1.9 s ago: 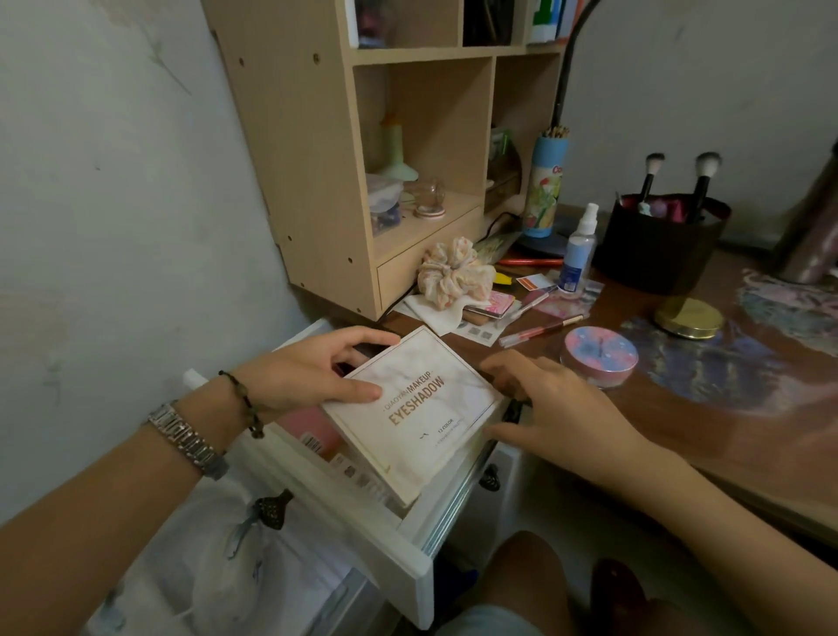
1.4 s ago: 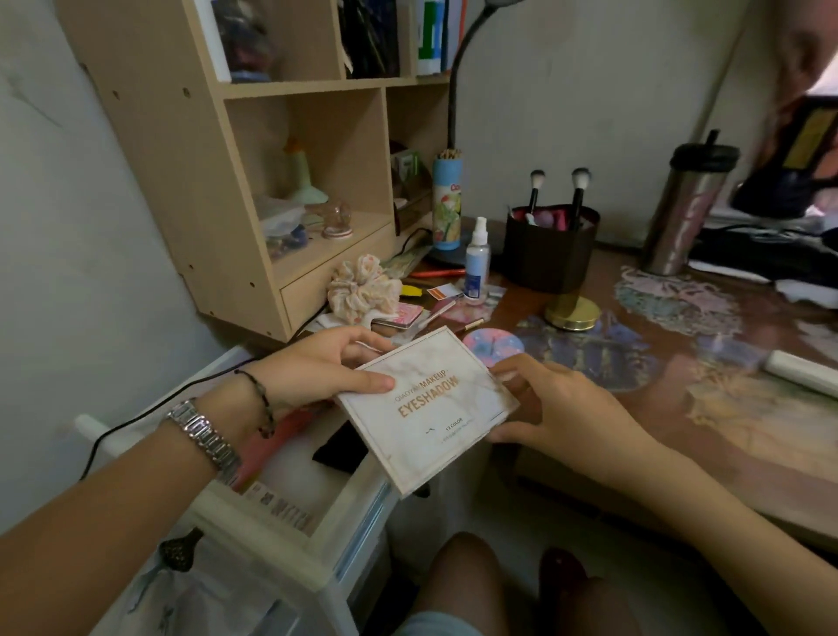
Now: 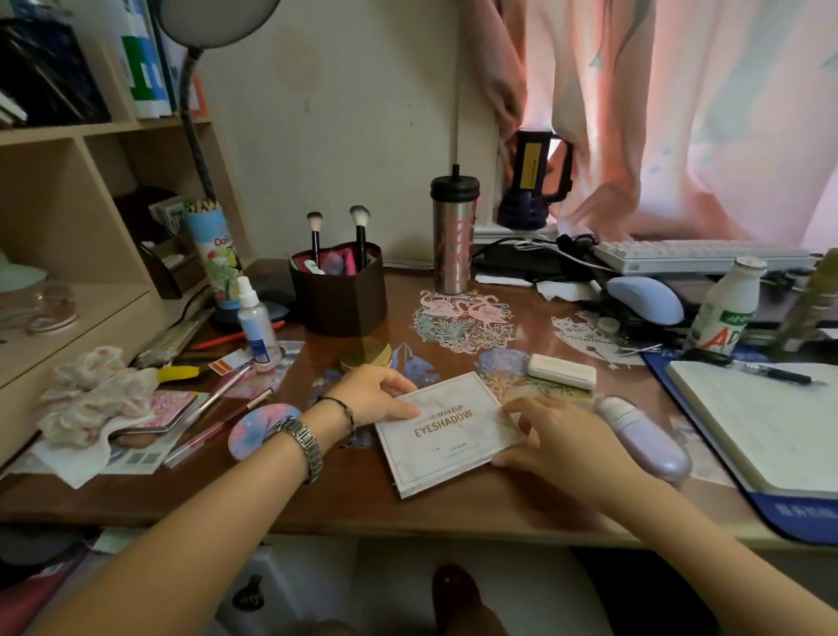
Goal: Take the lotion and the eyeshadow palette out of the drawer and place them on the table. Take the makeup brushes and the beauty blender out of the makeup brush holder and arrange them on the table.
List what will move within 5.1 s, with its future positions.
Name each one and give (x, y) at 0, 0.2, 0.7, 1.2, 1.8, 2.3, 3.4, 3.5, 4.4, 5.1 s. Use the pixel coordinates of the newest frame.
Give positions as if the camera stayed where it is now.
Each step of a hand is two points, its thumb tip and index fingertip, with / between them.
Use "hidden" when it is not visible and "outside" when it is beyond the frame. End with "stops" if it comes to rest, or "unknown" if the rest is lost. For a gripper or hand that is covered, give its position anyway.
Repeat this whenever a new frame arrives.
left hand: (422, 412)/(418, 392) (424, 410)/(421, 392) (423, 410)/(415, 381) (357, 403)/(349, 384) (287, 363)/(282, 344) (328, 307)/(328, 293) (286, 199)/(286, 199) (288, 210)/(290, 209) (281, 245)/(280, 245) (283, 250)/(284, 249)
right hand: (487, 452)/(497, 403) (486, 453)/(496, 406) (493, 458)/(494, 412) (520, 431)/(528, 397) (474, 367)/(471, 342) (420, 310)/(422, 289) (343, 191)/(341, 182) (341, 206)/(339, 195) (334, 281)/(325, 266) (343, 274)/(326, 262)

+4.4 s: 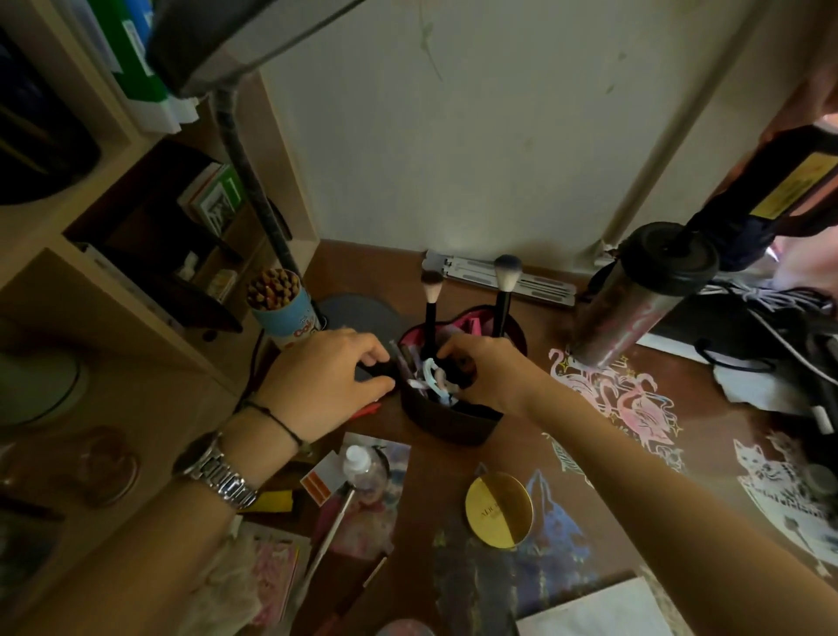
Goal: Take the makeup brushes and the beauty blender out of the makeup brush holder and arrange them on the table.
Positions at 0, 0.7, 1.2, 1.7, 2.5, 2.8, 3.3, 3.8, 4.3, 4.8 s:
slim dark cosmetic tube with black cap: hidden (455, 369) (480, 340) (610, 411) outside outside (837, 598) stops
left hand: (397, 374)/(391, 354) (401, 381)/(396, 359) (428, 375)/(425, 360) (551, 397)/(544, 372) (742, 507)/(716, 471) (739, 507)/(712, 476) (709, 487)/(685, 456) (554, 441)/(542, 406) (427, 391)/(421, 371) (414, 365)/(410, 348)
right hand: (456, 388)/(440, 349) (471, 381)/(444, 349) (484, 365)/(475, 319) (598, 433)/(623, 387) outside outside/(835, 567) outside (649, 417)/(647, 393) (508, 338)/(505, 305) (490, 334)/(482, 298)

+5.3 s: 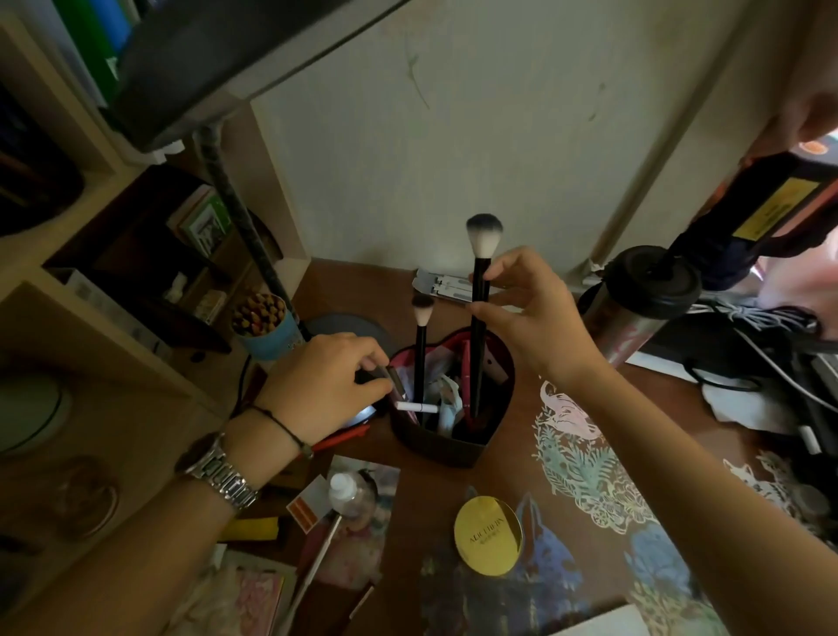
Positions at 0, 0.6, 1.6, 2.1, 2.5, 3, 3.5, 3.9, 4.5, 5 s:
large black makeup brush: (479, 315) (623, 393) (716, 469) (710, 470) (702, 452) stops
small black makeup brush: (420, 351) (420, 351) (420, 351) (420, 351) (420, 351) (420, 351) (422, 350) (429, 304) (532, 362) (631, 405)
left hand: (394, 378)/(392, 363) (509, 400)/(507, 384) (612, 451)/(601, 427) (606, 451)/(594, 429) (556, 425)/(547, 407) (428, 351)/(425, 337) (430, 349)/(436, 323) (425, 278)/(426, 260) (521, 320)/(525, 300) (579, 355)/(586, 341)
right hand: (473, 304)/(487, 278) (606, 376)/(628, 333) (702, 451)/(705, 420) (694, 443)/(706, 425) (634, 403)/(637, 384) (539, 376)/(535, 359) (509, 373)/(505, 356) (489, 361)/(490, 342) (520, 361)/(526, 337) (614, 400)/(621, 381)

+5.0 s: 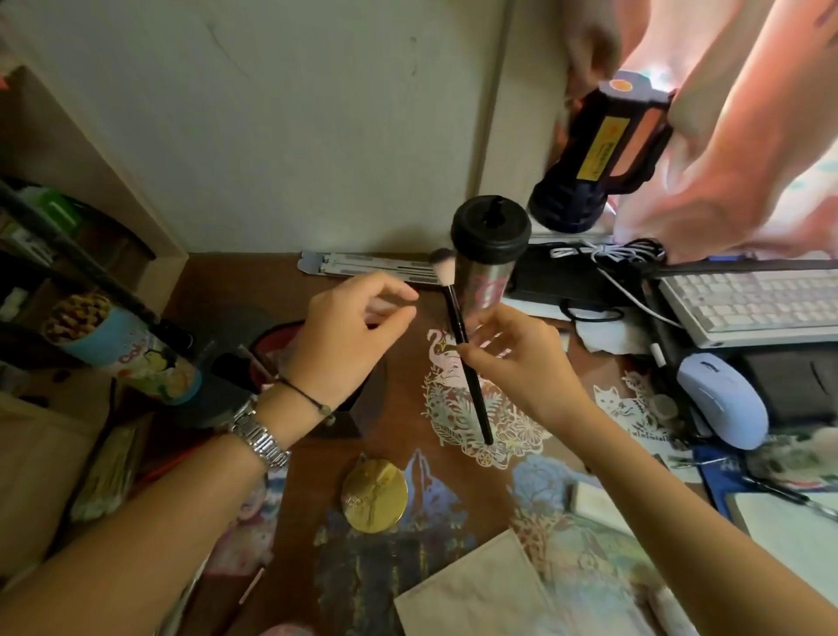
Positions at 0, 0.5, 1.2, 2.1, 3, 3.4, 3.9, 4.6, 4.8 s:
small black makeup brush: (463, 348) (543, 388) (550, 397) (548, 383) stops
mint eyelash curler: (323, 374) (323, 374) (323, 374) (323, 374) (322, 351) (382, 358) (485, 382) (608, 392) (609, 395)
left hand: (411, 308)/(416, 294) (443, 355)/(449, 349) (442, 366)/(444, 361) (307, 358)/(317, 341) (304, 308)/(310, 308) (356, 322)/(361, 312) (467, 350)/(472, 337) (481, 385)/(485, 367) (478, 385)/(480, 367)
right hand: (458, 347)/(463, 328) (535, 379)/(540, 367) (546, 387)/(551, 380) (448, 369)/(448, 353) (404, 372)/(408, 355) (393, 373)/(403, 339) (478, 397)/(488, 367) (601, 398)/(619, 385) (601, 398)/(621, 386)

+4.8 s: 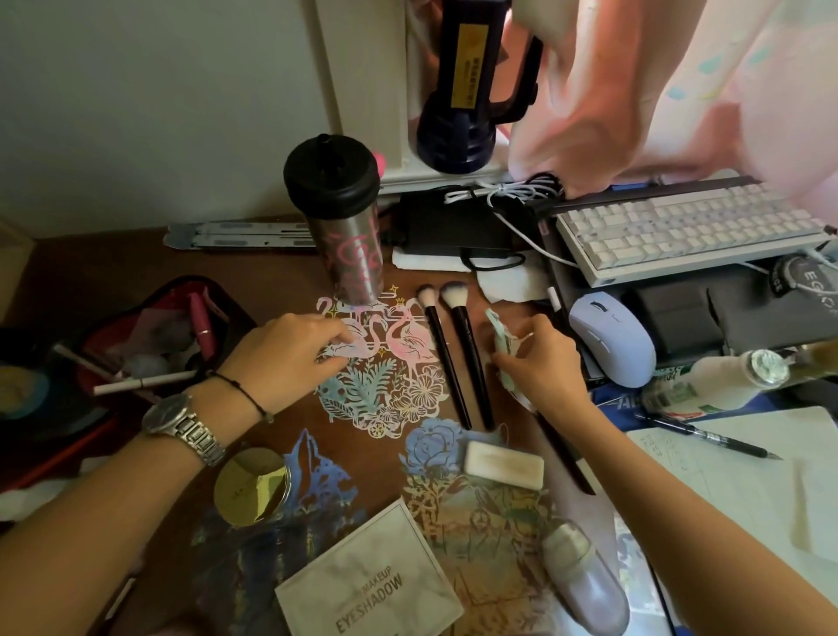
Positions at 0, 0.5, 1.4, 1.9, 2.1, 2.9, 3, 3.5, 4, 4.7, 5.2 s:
pair of white and brown makeup pencils: (139, 382) (139, 382) (139, 382) (139, 382) (139, 382) (132, 384) (137, 384) (126, 365) (112, 361) stops
left hand: (349, 357)/(355, 336) (345, 359)/(351, 338) (211, 365)/(221, 338) (54, 399)/(69, 376) (58, 401)/(69, 374) (43, 377)/(54, 361) (43, 377)/(51, 360) (39, 384)/(49, 365) (33, 391)/(43, 372) (42, 391)/(48, 372) (44, 393)/(52, 374)
right hand: (495, 352)/(516, 337) (481, 354)/(510, 336) (335, 348)/(338, 309) (210, 360)/(206, 318) (185, 363)/(175, 323) (152, 378)/(146, 356) (150, 381)/(147, 362) (146, 367)/(143, 365) (128, 372)/(122, 362) (115, 381)/(120, 368) (120, 373)/(118, 367)

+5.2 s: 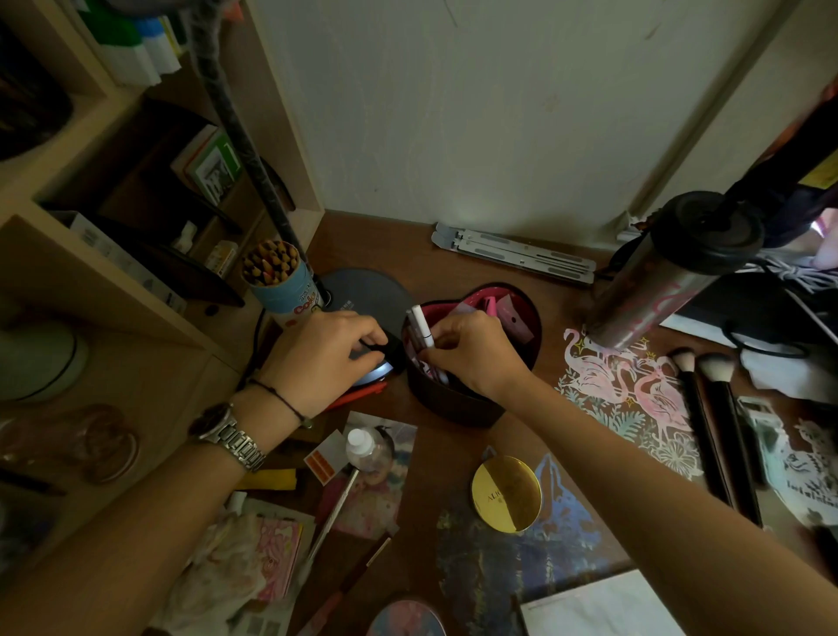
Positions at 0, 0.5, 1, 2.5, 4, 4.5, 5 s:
pair of white and brown makeup pencils: (426, 342) (428, 343) (486, 295) (675, 422) (677, 462) stops
left hand: (382, 352)/(388, 337) (382, 352)/(387, 339) (400, 335)/(404, 324) (591, 371)/(587, 360) (506, 350)/(501, 336) (494, 352)/(495, 325) (500, 348)/(505, 322)
right hand: (425, 351)/(420, 344) (424, 352)/(421, 349) (476, 284)/(480, 282) (654, 406)/(680, 413) (644, 386)/(644, 348) (628, 382)/(626, 346) (624, 386)/(621, 349)

